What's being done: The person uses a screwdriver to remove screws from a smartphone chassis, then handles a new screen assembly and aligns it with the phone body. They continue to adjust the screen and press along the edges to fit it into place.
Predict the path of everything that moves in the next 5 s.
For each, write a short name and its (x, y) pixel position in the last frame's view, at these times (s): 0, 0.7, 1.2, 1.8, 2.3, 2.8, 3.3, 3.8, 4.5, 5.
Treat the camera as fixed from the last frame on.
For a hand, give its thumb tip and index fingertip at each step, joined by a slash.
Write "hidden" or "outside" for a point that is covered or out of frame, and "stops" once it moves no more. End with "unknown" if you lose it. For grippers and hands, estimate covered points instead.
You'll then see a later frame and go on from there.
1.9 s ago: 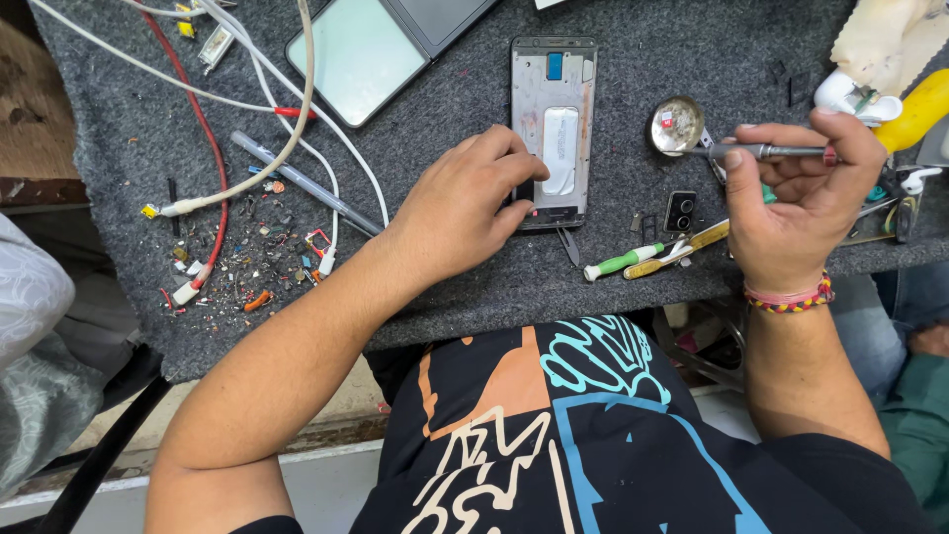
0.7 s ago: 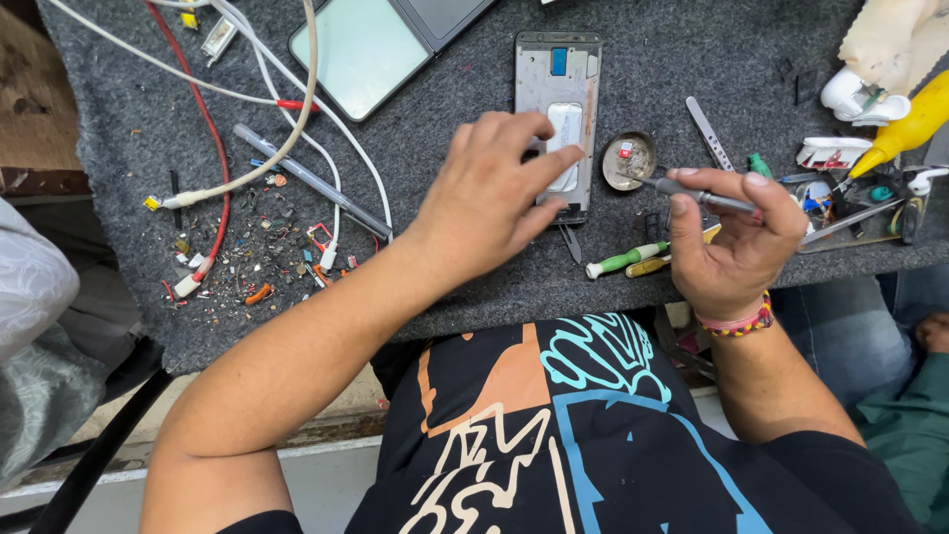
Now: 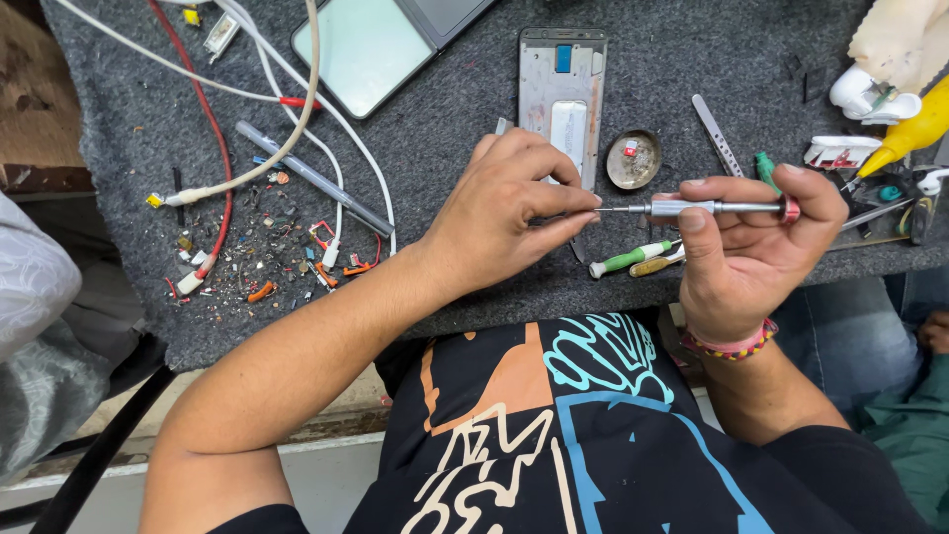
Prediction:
silver precision screwdriver with red cap: (700, 209) (688, 219) (614, 231) (567, 220) (567, 223) (554, 232) hidden hidden hidden (600, 225)
left hand: (589, 226)/(592, 208) (581, 223)/(578, 207) (522, 182)/(533, 120) (529, 187)/(533, 121) (528, 187)/(533, 124) (529, 194)/(533, 125) (537, 186)/(539, 97) (528, 176)/(534, 100) (533, 194)/(535, 105) (536, 201)/(531, 108)
right hand: (694, 211)/(771, 188) (678, 226)/(764, 201) (590, 240)/(632, 216) (565, 232)/(596, 215) (565, 236)/(596, 220) (548, 251)/(574, 246) (541, 261)/(535, 245) (524, 258)/(527, 232) (519, 245)/(553, 222) (578, 240)/(580, 209)

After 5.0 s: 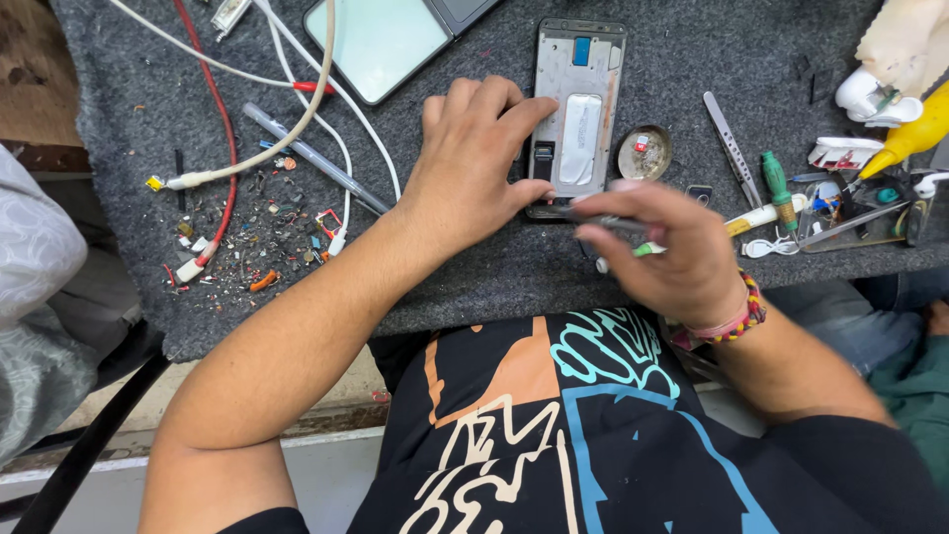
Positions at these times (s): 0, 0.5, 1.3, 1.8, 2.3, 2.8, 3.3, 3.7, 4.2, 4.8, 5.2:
silver precision screwdriver with red cap: (615, 224) (752, 175) (708, 210) (692, 216) (687, 223) (659, 227) (653, 220) (644, 226) (648, 226) (637, 229) (785, 174)
left hand: (550, 199)/(550, 104) (555, 203)/(552, 105) (580, 215)/(590, 171) (582, 218)/(587, 197) (567, 215)/(581, 175) (558, 208)/(577, 166) (554, 208)/(573, 167) (553, 210)/(572, 167) (552, 209)/(571, 168) (552, 210)/(571, 169) (574, 183)/(551, 94)
right hand: (592, 239)/(596, 208) (733, 183)/(816, 160) (698, 207)/(778, 192) (678, 216)/(759, 193) (667, 224)/(738, 206) (647, 230)/(694, 214) (647, 242)/(676, 223) (649, 247)/(651, 218) (641, 246)/(657, 219) (634, 249)/(654, 221) (764, 177)/(860, 156)

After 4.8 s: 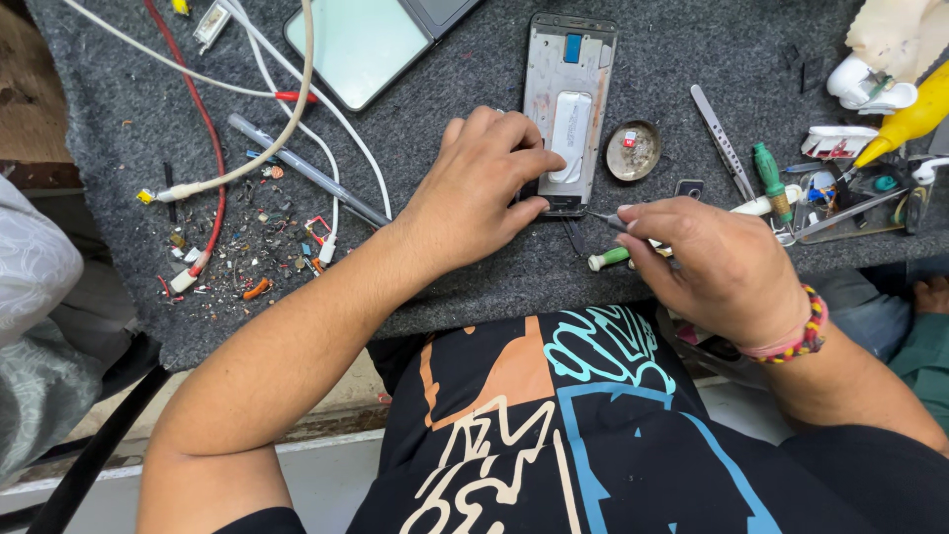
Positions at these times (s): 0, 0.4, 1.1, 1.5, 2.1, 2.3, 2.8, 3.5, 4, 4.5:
silver precision screwdriver with red cap: (623, 224) (773, 161) (762, 153) (703, 199) (693, 207) (692, 213) (708, 118) (695, 66) (679, 49) (643, 39)
smartphone chassis: (565, 114) (560, 121) (564, 123) (559, 141) stops
left hand: (540, 207)/(557, 166) (560, 179)/(532, 91) (542, 218)/(573, 107) (587, 213)/(591, 178) (585, 224)/(585, 211) (583, 222)/(584, 209) (563, 222)/(559, 140) stops
right hand: (622, 244)/(638, 215) (752, 165)/(848, 140) (744, 155)/(814, 141) (718, 195)/(770, 171) (685, 210)/(756, 184) (679, 217)/(753, 189) (672, 117)/(726, 94) (655, 70)/(694, 48) (638, 67)/(681, 49) (633, 60)/(663, 39)

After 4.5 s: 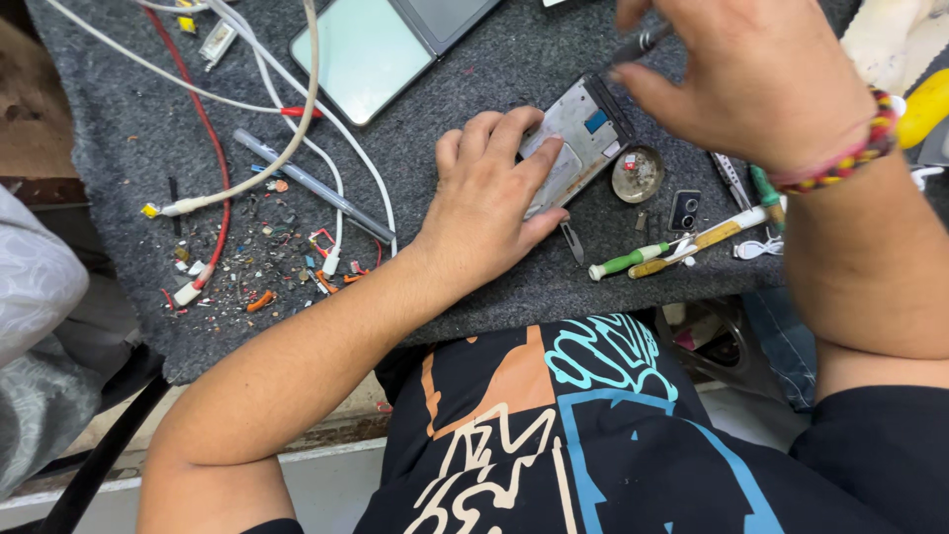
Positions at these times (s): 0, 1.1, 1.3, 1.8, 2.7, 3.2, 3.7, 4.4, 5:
silver precision screwdriver with red cap: (641, 43) (648, 54) (658, 54) (798, 149) (711, 210) (708, 219) (695, 223) (626, 208) (606, 217)
left hand: (560, 222)/(557, 142) (559, 226)/(556, 144) (557, 226)/(556, 144) (556, 222)/(556, 146) (596, 231)/(595, 201) (592, 227)/(589, 211) (591, 225)/(589, 203) (528, 166)/(533, 124) (527, 164)/(532, 125)
right hand: (631, 64)/(660, 43) (625, 77)/(642, 43) (633, 70)/(677, 25) (777, 156)/(862, 120) (710, 209)/(792, 184) (694, 222)/(778, 194) (683, 225)/(759, 201) (615, 211)/(652, 186) (605, 232)/(602, 224)

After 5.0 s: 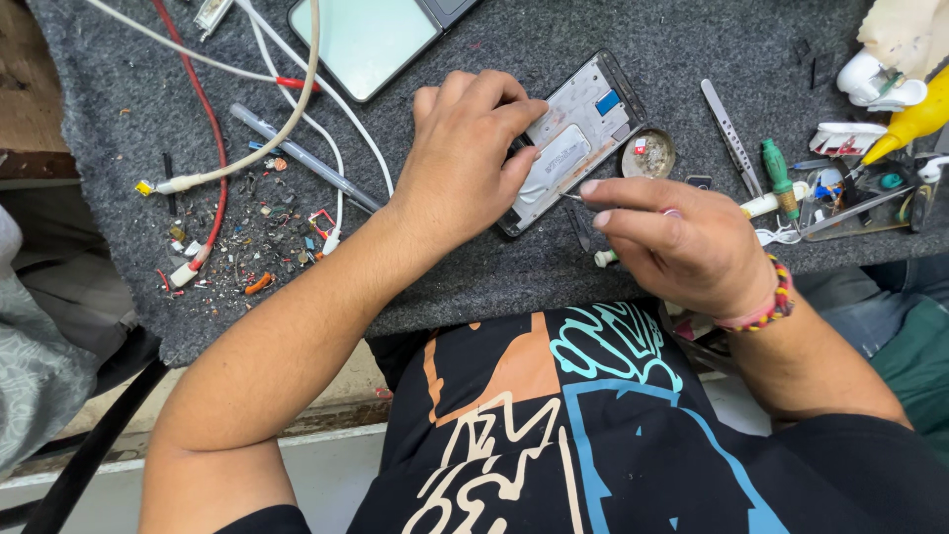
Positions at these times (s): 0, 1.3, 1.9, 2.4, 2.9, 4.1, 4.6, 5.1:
silver precision screwdriver with red cap: (615, 206) (597, 196) (588, 198) (667, 234) (674, 162) (720, 147) (726, 162) (726, 162)
smartphone chassis: (565, 144) (563, 140) (561, 142) (563, 150) (544, 157) stops
small round metal screw dish: (647, 153) (647, 153) (647, 153) (647, 153) hidden (726, 115) (743, 107) (743, 110)
green-backed screen assembly: hidden hidden hidden hidden hidden hidden outside (617, 271)
left hand: (533, 152)/(539, 111) (531, 153)/(538, 108) (529, 152)/(536, 107) (533, 153)/(546, 122) (577, 297)/(589, 287) unknown
right hand: (613, 222)/(612, 213) (599, 234)/(614, 213) (584, 232)/(589, 207) (631, 224)/(634, 177) (633, 173)/(651, 134) (667, 144)/(717, 103) (702, 131)/(724, 111) (655, 200)/(639, 162)

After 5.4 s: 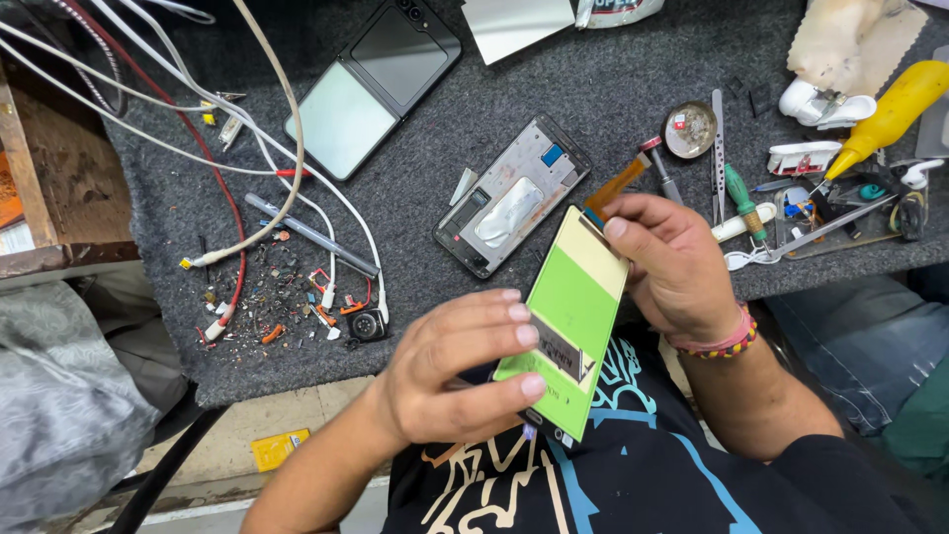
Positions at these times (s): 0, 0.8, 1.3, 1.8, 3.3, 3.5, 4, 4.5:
green-backed screen assembly: (569, 323) (525, 377) (516, 389) (520, 385) (543, 383) stops
left hand: (541, 400)/(532, 372) (508, 298)/(536, 266) (508, 267)/(530, 286) (515, 281)/(543, 261) (530, 325)/(510, 228) (529, 326)/(508, 226) (529, 329)/(512, 233) (531, 332)/(525, 234)
right hand: (619, 229)/(605, 215) (561, 292)/(562, 244) (545, 297)/(559, 291) (542, 289)/(561, 279) (568, 278)/(600, 264) (568, 279)/(600, 265) (568, 283)/(594, 271) (580, 302)/(574, 277)

